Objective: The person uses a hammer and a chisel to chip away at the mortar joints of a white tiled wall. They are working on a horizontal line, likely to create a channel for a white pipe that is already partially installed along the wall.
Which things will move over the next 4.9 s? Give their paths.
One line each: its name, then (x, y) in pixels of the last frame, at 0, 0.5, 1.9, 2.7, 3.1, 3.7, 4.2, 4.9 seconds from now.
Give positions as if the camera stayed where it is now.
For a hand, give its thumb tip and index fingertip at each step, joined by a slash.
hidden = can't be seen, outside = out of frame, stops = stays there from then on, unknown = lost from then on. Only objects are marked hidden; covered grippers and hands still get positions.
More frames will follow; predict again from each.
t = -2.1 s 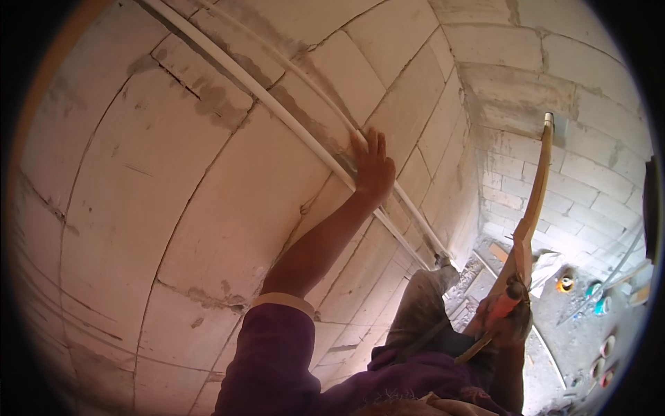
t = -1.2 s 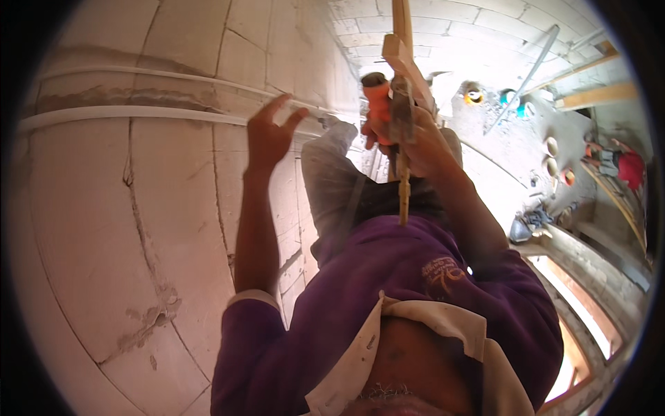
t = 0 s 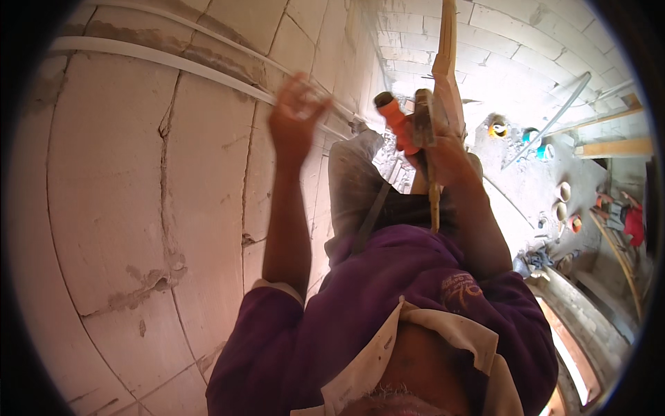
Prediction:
chisel with orange handle: (403, 133) (441, 129) (442, 150) (433, 149) (449, 161) (451, 160) (441, 159) (447, 159)
claw hammer with yellow handle: (431, 161) (459, 160) (462, 184) (455, 185) (469, 195) (472, 197) (464, 195) (466, 193)
thin white pipe: (264, 59) (198, 16) (313, 70) (195, 19) (271, 60) (264, 87) (262, 86) (194, 54)
left hand: (331, 100)/(304, 75) (236, 4)/(182, 17) outside outside (151, 6)/outside (179, 16)/(140, 29) (170, 7)/(140, 20) outside/(155, 11)
right hand: (409, 123)/(399, 126) (455, 118)/(443, 123) (450, 148)/(441, 145) (443, 139)/(435, 138) (461, 153)/(450, 149) (466, 157)/(451, 148) (456, 157)/(440, 151) (457, 152)/(447, 151)

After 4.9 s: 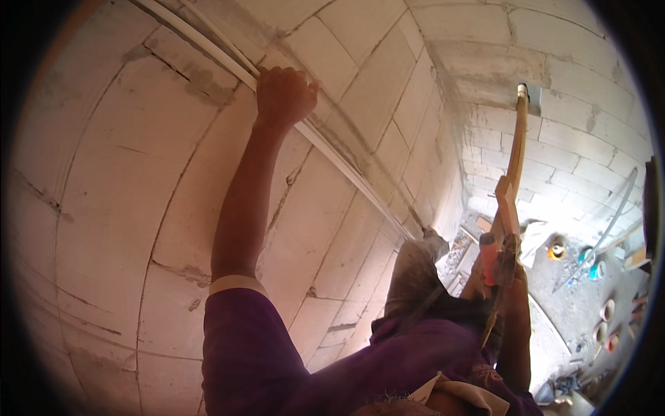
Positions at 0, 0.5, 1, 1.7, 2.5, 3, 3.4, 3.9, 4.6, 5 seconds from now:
chisel with orange handle: (489, 264) (465, 222) (426, 206) (243, 13) (271, 28) (271, 25) (273, 23) (274, 22) (272, 33) (235, 24)
claw hammer with yellow handle: (500, 293) (483, 258) (457, 235) (445, 222) (450, 218) (439, 169) (399, 32) (392, 38) (365, 45) (455, 45)
left hand: (314, 86)/(295, 87) (388, 142)/(377, 126) (427, 200)/(426, 186) outside (281, 10)/(278, 11) (281, 13)/(279, 10) (283, 24)/(279, 12) (284, 26)/(281, 20) (283, 26)/(282, 17) (237, 20)/(235, 13)
right hand: (498, 258)/(490, 258) (473, 222)/(467, 216) (440, 210)/(435, 198) (427, 206)/(425, 201) (440, 216)/(440, 212) (434, 169)/(428, 164) (384, 37)/(389, 23) outside (356, 5)/(360, 23) (439, 38)/(436, 58)

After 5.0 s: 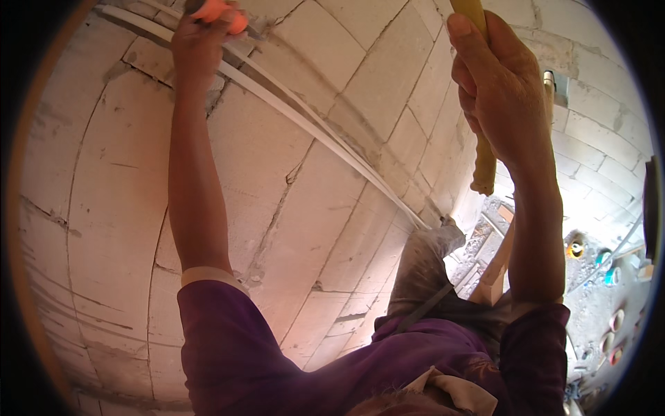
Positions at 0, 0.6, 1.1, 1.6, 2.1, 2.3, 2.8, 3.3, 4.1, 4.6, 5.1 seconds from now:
chisel with orange handle: (224, 16) (256, 22) (272, 22) (264, 25) (243, 43) (240, 60) (256, 31) (272, 33) (272, 32) (236, 29) (270, 37)
claw hammer with yellow handle: (474, 31) (430, 43) (412, 33) (390, 23) (369, 15) (438, 24) (443, 55) (364, 40) (355, 48) (478, 59) (461, 76)
left hand: (225, 11)/(224, 4) (270, 16)/(261, 12) (278, 19)/(272, 11) (271, 26)/(263, 16) (255, 40)/(246, 34) (254, 54)/(235, 48) (266, 29)/(259, 22) (280, 30)/(276, 20) (280, 30)/(271, 23) (246, 28)/(235, 18) (282, 37)/(273, 26)
right hand: (452, 22)/(451, 46) (408, 42)/(425, 77) outside/(367, 11) outside outside/(358, 22) (403, 7)/(423, 43) (425, 48)/(425, 74) (346, 36)/(367, 53) (346, 16)/(361, 30) (455, 53)/(450, 69) (439, 72)/(448, 104)

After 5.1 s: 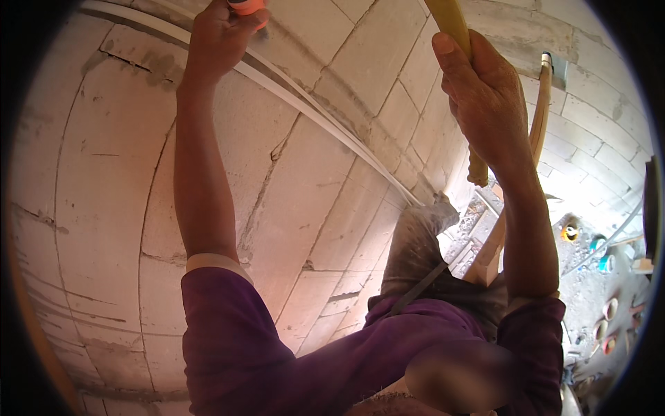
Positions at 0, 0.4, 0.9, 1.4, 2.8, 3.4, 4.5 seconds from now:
chisel with orange handle: (250, 10) (261, 9) (259, 11) (261, 17) (249, 13) (242, 16) outside
claw hammer with yellow handle: (457, 44) (487, 39) (405, 18) (356, 14) (329, 18) outside (444, 9)
left hand: (263, 9)/outside (268, 8)/outside (263, 12)/(258, 1) (270, 21)/(258, 12) (256, 18)/(251, 7) (251, 13)/outside outside
right hand: (433, 38)/(442, 73) outside/(445, 10) outside/(359, 11) (347, 12)/(369, 30) (319, 34)/(337, 36) outside/(330, 7) outside/(427, 38)

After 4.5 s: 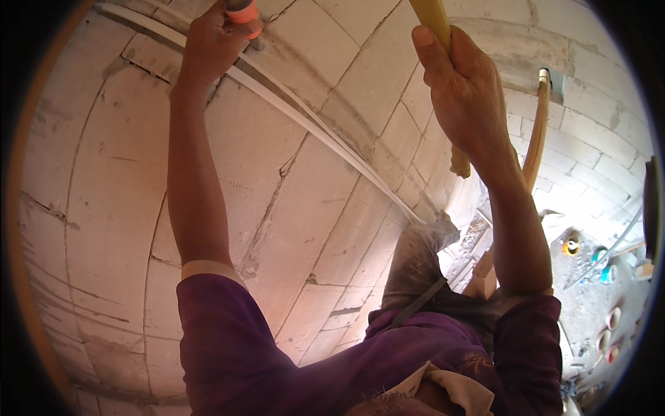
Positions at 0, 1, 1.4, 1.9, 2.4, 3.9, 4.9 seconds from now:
chisel with orange handle: (246, 19) (260, 35) (216, 18) (255, 19) (279, 23) (295, 38) (289, 33)
claw hammer with yellow handle: (439, 37) (322, 34) (486, 18) (519, 71) (523, 92) (399, 57) (470, 75)
left hand: (255, 19)/(250, 9) (264, 35)/(258, 23) (218, 15)/(214, 5) (260, 17)/(257, 6) (284, 23)/(278, 10) (302, 40)/(296, 24) (295, 33)/(292, 18)
right hand: (414, 30)/(423, 64) (310, 45)/(331, 52) outside/(458, 45) (506, 54)/(498, 87) (516, 73)/(501, 102) (370, 47)/(375, 54) (454, 71)/(452, 96)

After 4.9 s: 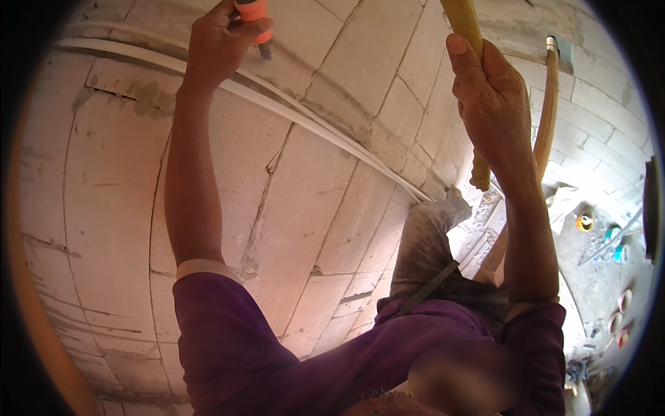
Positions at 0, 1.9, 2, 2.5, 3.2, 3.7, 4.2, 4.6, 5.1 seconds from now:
chisel with orange handle: (256, 20) (249, 41) (243, 40) (247, 23) (281, 27) (245, 50) (228, 17) (254, 17) (254, 23)
claw hammer with yellow handle: (469, 44) (412, 12) (423, 15) (452, 48) (429, 59) (391, 18) (468, 36) (460, 30) (341, 17)
left hand: (261, 19)/(257, 3) (258, 40)/(246, 28) (254, 36)/(242, 25) (252, 19)/(249, 6) (279, 32)/(278, 18) (256, 57)/(248, 42) (226, 18)/(223, 4) (255, 16)/(254, 9) (260, 20)/(258, 16)
right hand: (448, 40)/(448, 70) outside/(387, 29) outside/(402, 30) (430, 41)/(436, 81) outside/(397, 12) (367, 19)/(384, 44) (440, 26)/(443, 58) outside/(421, 9) outside/(346, 22)

